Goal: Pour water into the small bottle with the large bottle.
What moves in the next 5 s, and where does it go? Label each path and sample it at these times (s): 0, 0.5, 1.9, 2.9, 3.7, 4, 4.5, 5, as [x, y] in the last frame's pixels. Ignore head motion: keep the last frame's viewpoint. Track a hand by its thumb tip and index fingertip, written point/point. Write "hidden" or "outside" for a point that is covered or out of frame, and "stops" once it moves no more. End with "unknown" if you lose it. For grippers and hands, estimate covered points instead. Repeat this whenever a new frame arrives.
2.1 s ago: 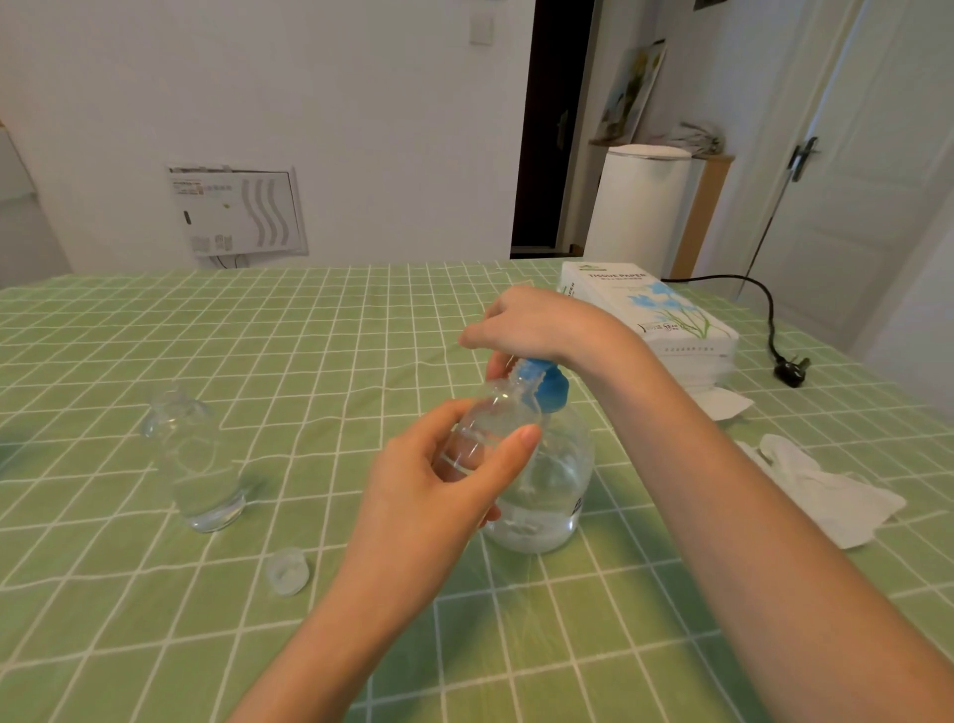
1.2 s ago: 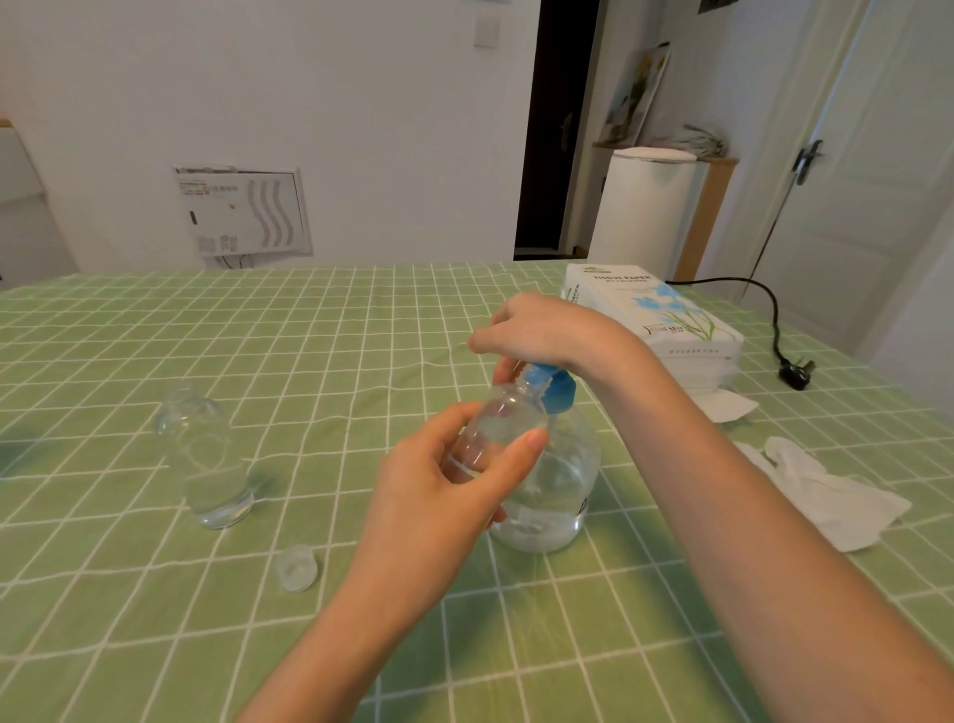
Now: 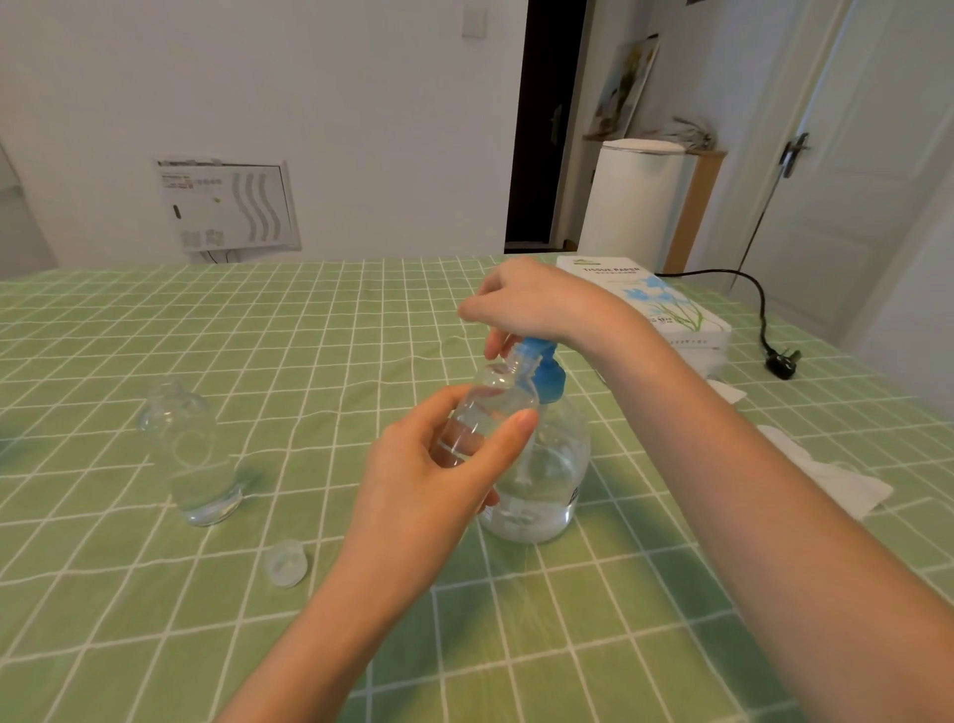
right hand: [463, 308]/[475, 317] [459, 329]/[477, 342] [458, 325]/[476, 336] [459, 329]/[477, 339] [456, 321]/[475, 338] [459, 301]/[473, 318] [454, 317]/[474, 334] [457, 315]/[474, 330]

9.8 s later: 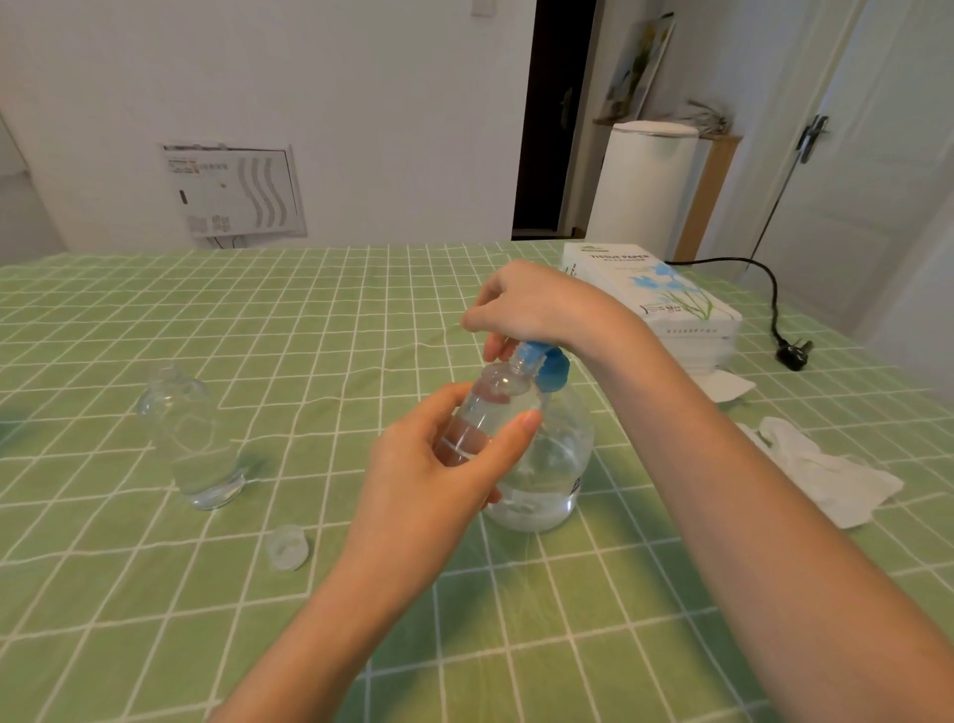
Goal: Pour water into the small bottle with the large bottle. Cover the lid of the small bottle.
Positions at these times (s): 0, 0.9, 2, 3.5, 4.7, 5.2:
small clear bottle: [486, 410] [485, 410] [444, 462] outside outside outside
small translucent bottle cap: [286, 547] [286, 547] [286, 547] [137, 667] [111, 668] [140, 655]
left hand: [543, 416]/[536, 406] [542, 418]/[533, 400] [493, 458]/[468, 395] outside/[51, 709] outside/[127, 689] outside/[147, 689]
right hand: [463, 320]/[477, 323] [468, 309]/[479, 316] [462, 236]/[449, 254] outside/[77, 644] outside outside/[43, 670]

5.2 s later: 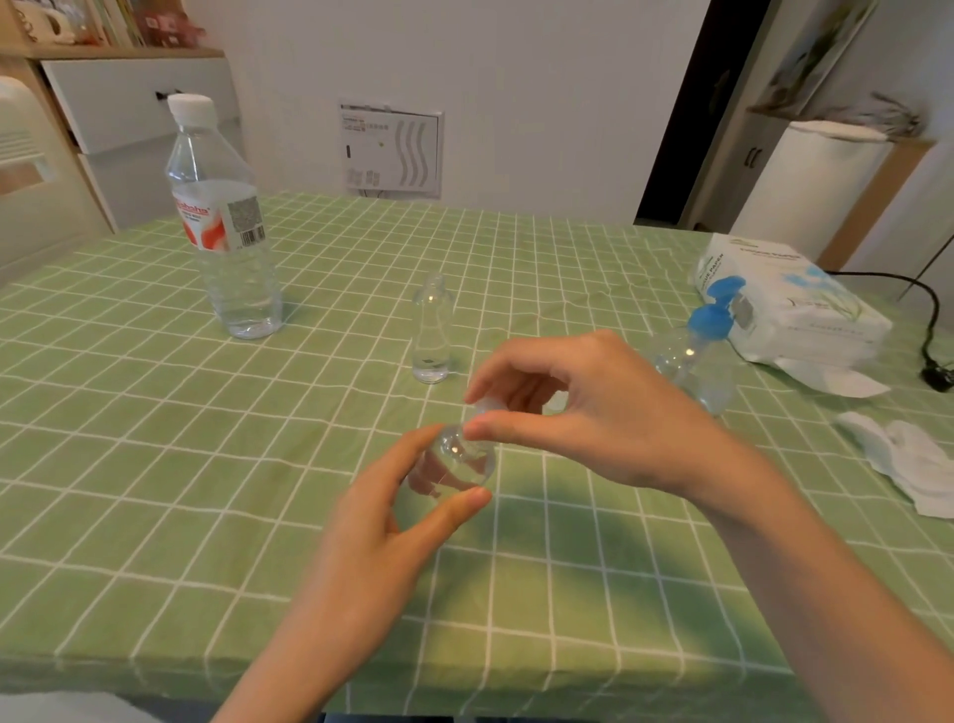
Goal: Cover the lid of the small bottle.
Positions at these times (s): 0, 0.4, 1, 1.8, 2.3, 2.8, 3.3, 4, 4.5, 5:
small clear bottle: [449, 470] [462, 470] [467, 466] [488, 403] [499, 377] stops
small clear bottle: [432, 331] [432, 331] [432, 331] [432, 331] [432, 331] [432, 331] [423, 336] [444, 495] [449, 500] [446, 509]
small translucent bottle cap: [481, 416] [493, 415] [495, 410] [489, 352] [494, 331] stops
small translucent bottle cap: [558, 400] [558, 400] [558, 400] [558, 400] [558, 400] [556, 408] [547, 424] [501, 429] [503, 429] [495, 449]
left hand: [491, 503]/[485, 433] [514, 500]/[492, 433] [507, 497]/[495, 430] [514, 415]/[491, 367] [520, 400]/[500, 355] [441, 361]/[393, 328] [449, 337]/[433, 319] [488, 526]/[481, 460] [493, 541]/[490, 479] [494, 538]/[483, 470]
right hand: [463, 428]/[455, 402] [470, 430]/[471, 408] [468, 432]/[471, 397] [531, 392]/[536, 342] [535, 404]/[568, 369] [538, 407]/[552, 398] [529, 428]/[528, 413] [489, 448]/[498, 400] [499, 439]/[476, 390] [471, 472]/[469, 428]

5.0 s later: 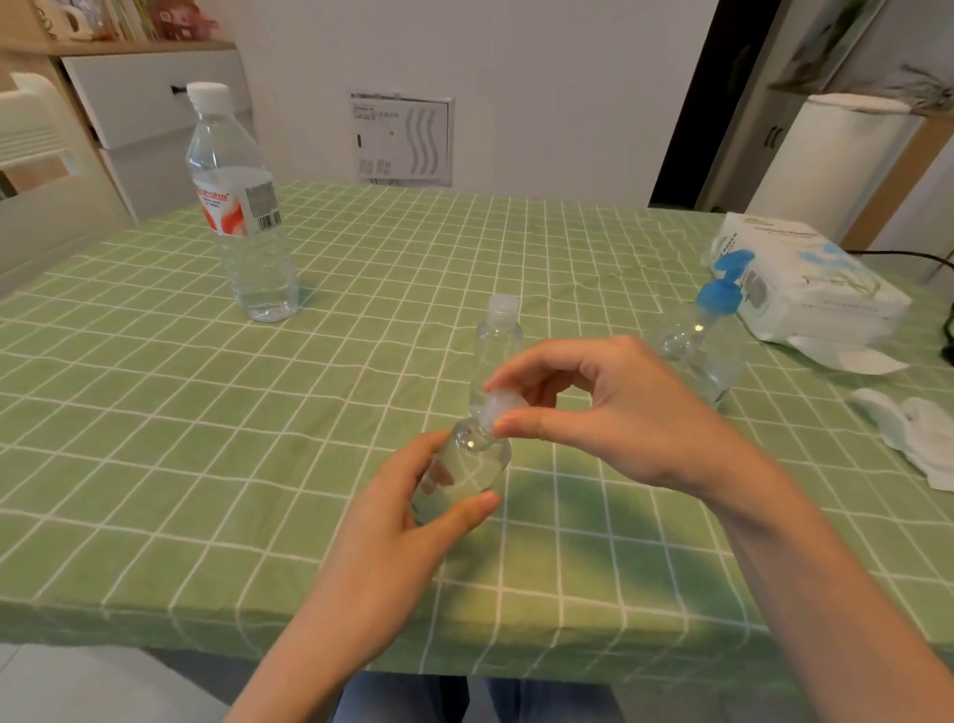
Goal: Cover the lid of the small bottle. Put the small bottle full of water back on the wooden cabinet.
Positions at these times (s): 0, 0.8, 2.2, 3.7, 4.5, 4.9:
small clear bottle: [498, 346] [498, 346] [498, 346] [484, 341] [627, 393] [636, 491]
small clear bottle: [458, 474] [464, 449] [466, 471] [385, 304] [259, 323] [273, 496]
small translucent bottle cap: [504, 310] [504, 310] [504, 310] [503, 298] [640, 323] [625, 405]
small translucent bottle cap: [502, 408] [505, 388] [505, 406] [384, 278] [270, 320] [260, 440]
left hand: [504, 500]/[493, 438] [506, 471]/[487, 406] [512, 493]/[484, 415] [401, 336]/[418, 330] [300, 380]/[330, 370] [309, 497]/[331, 496]
right hand: [481, 436]/[478, 395] [496, 409]/[467, 344] [487, 431]/[481, 394] [467, 348]/[466, 333] [599, 394]/[581, 373] [607, 475]/[581, 484]

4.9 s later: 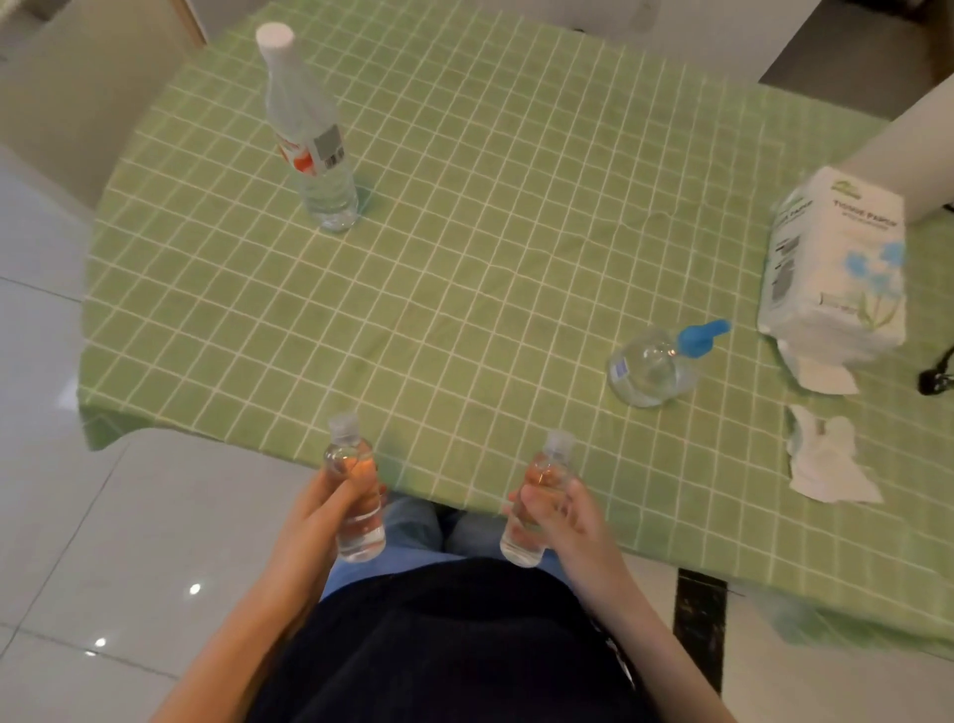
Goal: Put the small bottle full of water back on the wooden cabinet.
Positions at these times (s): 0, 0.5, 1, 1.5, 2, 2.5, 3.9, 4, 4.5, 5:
small clear bottle: [537, 504] [475, 481] [280, 466] outside outside outside outside outside outside outside
small clear bottle: [355, 492] [301, 532] [87, 568] outside outside outside outside outside outside outside
small translucent bottle cap: [558, 446] [481, 419] [271, 400] outside outside outside outside outside outside outside
small translucent bottle cap: [343, 426] [274, 468] [48, 513] outside outside outside outside outside outside outside
left hand: [369, 473]/[380, 459] [309, 507]/[322, 494] [93, 537]/[107, 523] outside outside outside outside outside outside outside
right hand: [523, 495]/[518, 477] [455, 475]/[455, 464] [265, 463]/[264, 451] outside outside outside outside outside outside outside

